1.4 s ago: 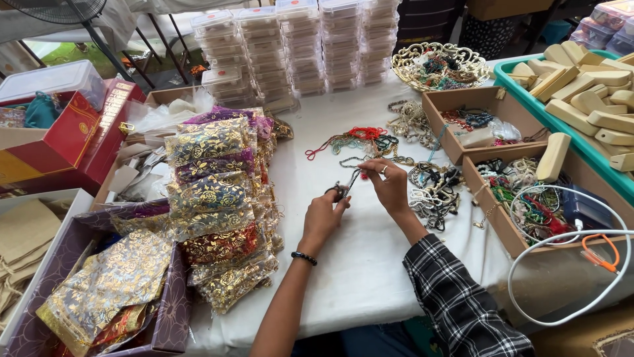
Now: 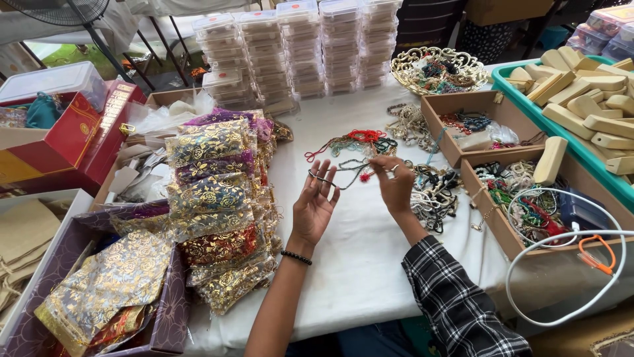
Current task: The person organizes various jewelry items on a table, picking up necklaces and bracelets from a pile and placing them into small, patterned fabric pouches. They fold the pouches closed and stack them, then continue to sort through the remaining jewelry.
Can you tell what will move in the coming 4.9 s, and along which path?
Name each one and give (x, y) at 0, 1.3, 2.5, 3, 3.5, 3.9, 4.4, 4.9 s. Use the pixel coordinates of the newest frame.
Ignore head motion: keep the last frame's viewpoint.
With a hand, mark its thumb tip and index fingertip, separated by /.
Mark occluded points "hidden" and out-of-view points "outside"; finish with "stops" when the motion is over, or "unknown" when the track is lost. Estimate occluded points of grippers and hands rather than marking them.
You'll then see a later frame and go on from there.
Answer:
dark beaded necklace: (343, 181) (328, 188) (355, 192) (331, 185) (321, 189) (338, 188) stops
left hand: (316, 183)/(319, 162) (305, 175)/(320, 193) (358, 201)/(360, 208) (333, 187)/(337, 192) (309, 177)/(322, 178) (338, 196)/(343, 196) (345, 197)/(345, 188) (348, 198)/(348, 188)
right hand: (374, 161)/(374, 157) (377, 161)/(378, 159) (385, 158)/(386, 156) (359, 178)/(358, 174) (338, 199)/(333, 189) (346, 190)/(338, 186) (344, 185)/(325, 195) (352, 178)/(318, 199)

